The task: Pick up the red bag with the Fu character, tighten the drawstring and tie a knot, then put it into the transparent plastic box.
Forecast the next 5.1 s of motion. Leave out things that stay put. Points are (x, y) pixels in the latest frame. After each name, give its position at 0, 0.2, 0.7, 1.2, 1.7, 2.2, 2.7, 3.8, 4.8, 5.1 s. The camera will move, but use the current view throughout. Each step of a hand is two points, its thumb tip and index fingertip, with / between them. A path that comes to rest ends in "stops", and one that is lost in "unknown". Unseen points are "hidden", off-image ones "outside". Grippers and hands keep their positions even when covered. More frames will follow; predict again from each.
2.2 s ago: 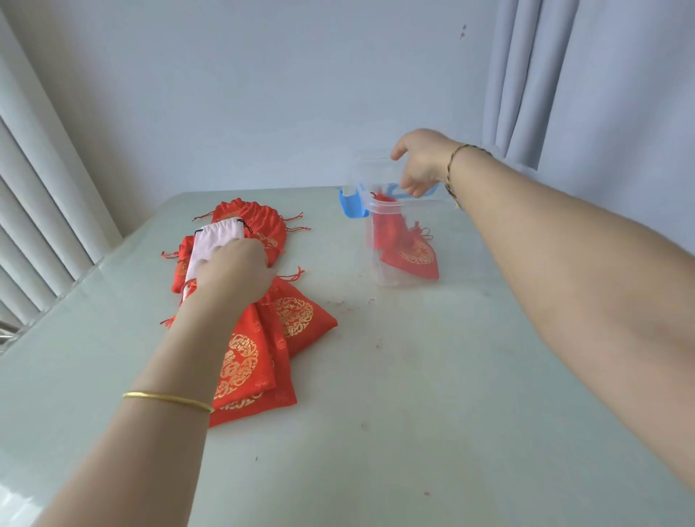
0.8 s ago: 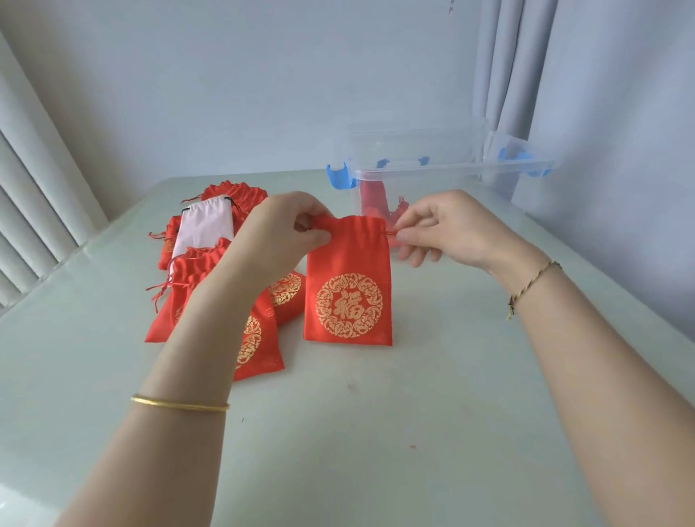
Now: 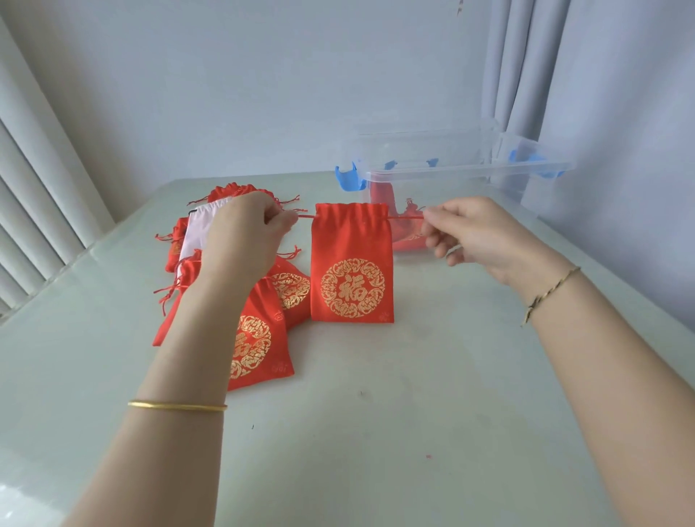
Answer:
red drawstring bag with gold Fu emblem: (352, 267) (347, 263) (347, 278) (357, 299) (367, 287) (368, 290) (377, 288) (394, 283) (364, 274) (370, 266)
left hand: (290, 203)/(282, 225) (263, 205)/(272, 230) (321, 154)/(334, 173) (386, 211)/(390, 228) (362, 207)/(374, 203) (366, 216)/(390, 198) (357, 199)/(369, 185) (393, 234)/(390, 245) (354, 218)/(358, 224) (355, 232)/(349, 197)
right hand: (423, 209)/(423, 233) (435, 208)/(445, 216) (423, 156)/(413, 179) (403, 147)/(378, 177) (375, 225)/(388, 244) (376, 218)/(367, 222) (388, 199)/(388, 216) (387, 182)/(389, 208) (363, 235)/(361, 233) (369, 228)/(366, 234)

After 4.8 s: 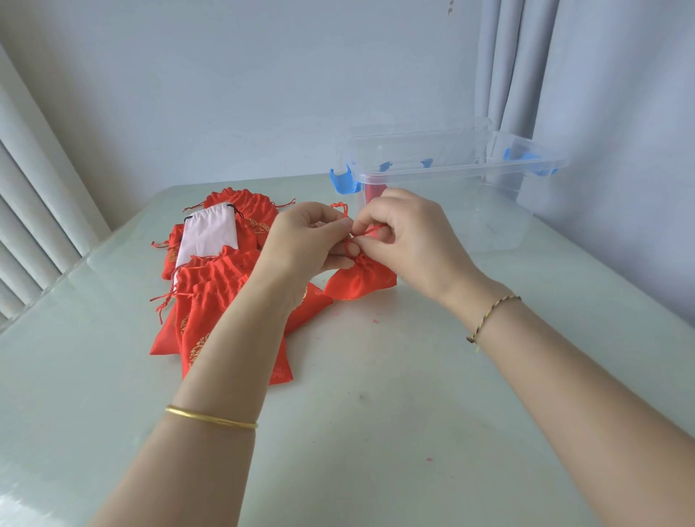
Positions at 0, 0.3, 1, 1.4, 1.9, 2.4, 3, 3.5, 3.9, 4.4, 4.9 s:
red drawstring bag with gold Fu emblem: (361, 277) (366, 269) (375, 272) (378, 274) (402, 272) (381, 271) (405, 119) (408, 225) stops
red drawstring bag with gold Fu emblem: (202, 326) (202, 326) (202, 326) (202, 326) (202, 326) (202, 326) (202, 326) (202, 326) (205, 368) (297, 340) (388, 290)
left hand: (349, 221)/(353, 227) (351, 235)/(343, 200) (369, 226)/(371, 218) (358, 219)/(358, 219) (332, 213)/(338, 217) (342, 214)/(348, 224) (325, 197)/(331, 195) (247, 259)/(243, 252) (233, 283)/(227, 277) (317, 229)/(316, 209) (328, 238)/(338, 238)
right hand: (359, 238)/(356, 235) (364, 231)/(361, 237) (364, 230)/(378, 233) (364, 229)/(368, 230) (388, 225)/(390, 227) (364, 257)/(365, 238) (397, 74)/(417, 96) (376, 156)/(358, 156) (314, 282)/(302, 279) (340, 250)/(338, 244) (413, 244)/(404, 232)

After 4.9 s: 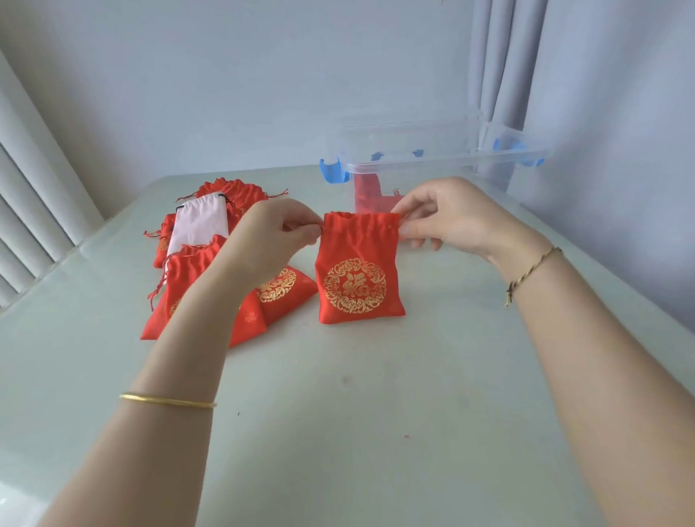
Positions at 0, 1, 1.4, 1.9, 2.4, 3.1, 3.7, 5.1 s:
red drawstring bag with gold Fu emblem: (358, 272) (345, 252) (344, 252) (347, 272) (349, 270) (350, 291) (359, 271) (338, 283)
left hand: (314, 226)/(324, 226) (251, 193)/(264, 213) (262, 146)/(274, 166) (370, 198)/(363, 212) (339, 178)/(350, 180) (344, 188)/(369, 152) (314, 178)/(328, 209) (336, 192)/(340, 201)
right hand: (398, 233)/(390, 221) (426, 189)/(433, 199) (428, 153)/(429, 167) (361, 141)/(353, 163) (354, 183)/(372, 207) (350, 193)/(331, 196) (387, 150)/(404, 176) (341, 220)/(348, 205)

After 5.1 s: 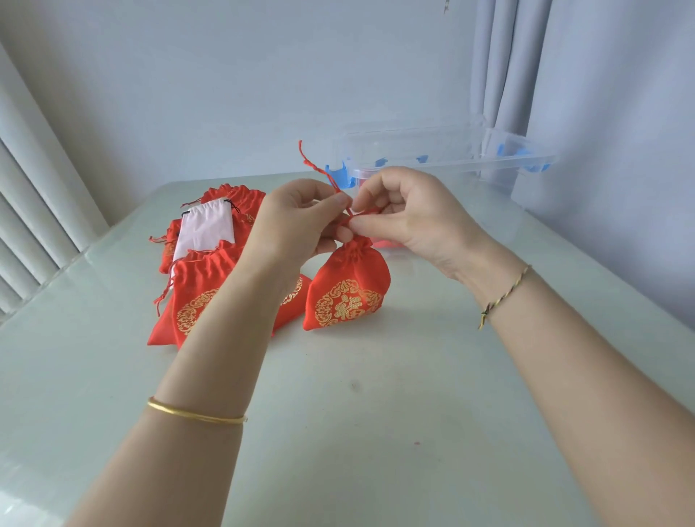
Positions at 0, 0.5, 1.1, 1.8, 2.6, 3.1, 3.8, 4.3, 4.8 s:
red drawstring bag with gold Fu emblem: (347, 288) (345, 280) (355, 279) (360, 274) (388, 86) (382, 200) stops
red drawstring bag with gold Fu emblem: (260, 319) (260, 319) (260, 319) (260, 319) (260, 319) (260, 319) (184, 343) (286, 331) (386, 257)
left hand: (345, 197)/(349, 206) (323, 196)/(326, 189) (362, 206)/(361, 200) (334, 207)/(337, 212) (306, 206)/(314, 201) (238, 255)/(232, 246) (230, 250)/(233, 247) (314, 220)/(311, 215) (337, 227)/(331, 232)
right hand: (349, 225)/(357, 210) (355, 214)/(352, 221) (359, 213)/(378, 219) (383, 209)/(376, 213) (419, 73)/(419, 85) (401, 129)/(390, 139) (291, 277)/(288, 272) (310, 253)/(327, 260) (385, 223)/(380, 214)

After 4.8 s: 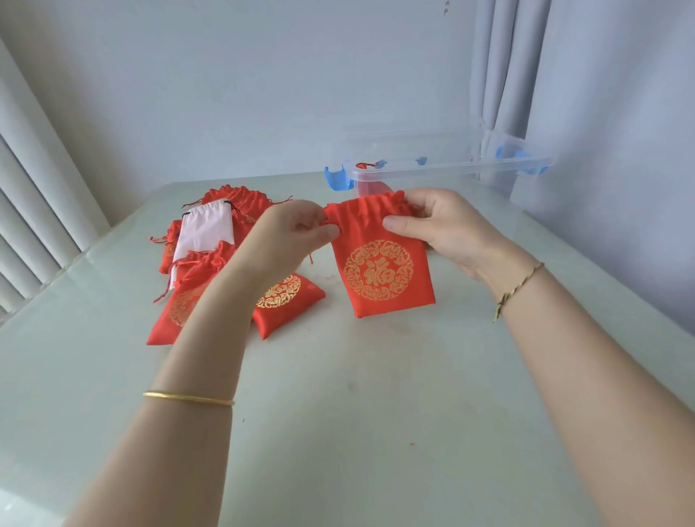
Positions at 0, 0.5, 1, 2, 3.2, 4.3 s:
red drawstring bag with gold Fu emblem: (379, 259) (353, 263) (346, 256) (342, 266) (368, 264) (367, 244)
left hand: (335, 228)/(329, 233) (310, 224)/(319, 222) (293, 204)/(293, 214) (324, 138)/(360, 163) (361, 199)/(382, 177) (318, 182)/(329, 216)
right hand: (382, 224)/(378, 216) (410, 226)/(410, 231) (423, 205)/(424, 216) (409, 130)/(397, 156) (384, 194)/(367, 194) (419, 157)/(430, 186)

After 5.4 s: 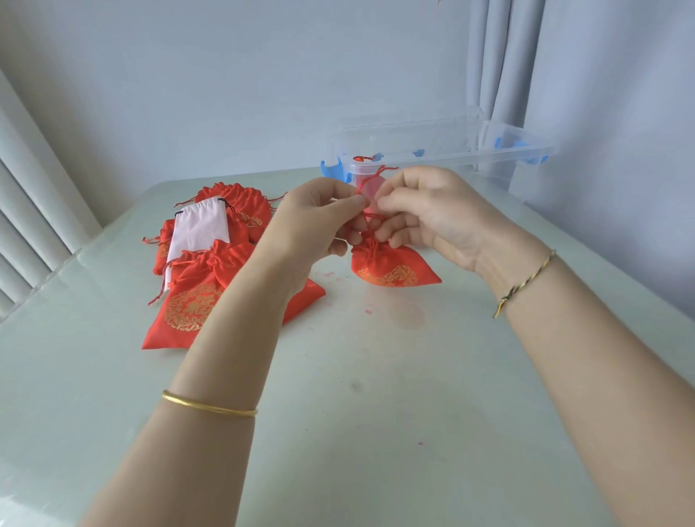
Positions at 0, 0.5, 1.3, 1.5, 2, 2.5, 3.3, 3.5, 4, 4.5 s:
red drawstring bag with gold Fu emblem: (391, 266) (349, 256) (364, 253) (367, 252) (390, 269) (393, 68) (392, 183) stops
red drawstring bag with gold Fu emblem: (303, 296) (303, 296) (303, 296) (303, 296) (303, 296) (303, 296) (297, 269) (336, 272) (370, 258) (367, 258)
left hand: (362, 202)/(367, 207) (347, 198)/(354, 203) (366, 203)/(366, 196) (339, 194)/(337, 196) (342, 200)/(346, 210) (290, 233)/(285, 226) (300, 220)/(304, 182) (341, 216)/(350, 170) (328, 230)/(330, 217) (303, 217)/(304, 219)
right hand: (377, 206)/(377, 202) (361, 216)/(354, 214) (363, 207)/(371, 209) (380, 208)/(384, 204) (360, 235)/(374, 220) (407, 41)/(416, 75) (364, 194)/(355, 181) (354, 233)/(354, 224) (394, 226)/(390, 221) (426, 214)/(429, 226)

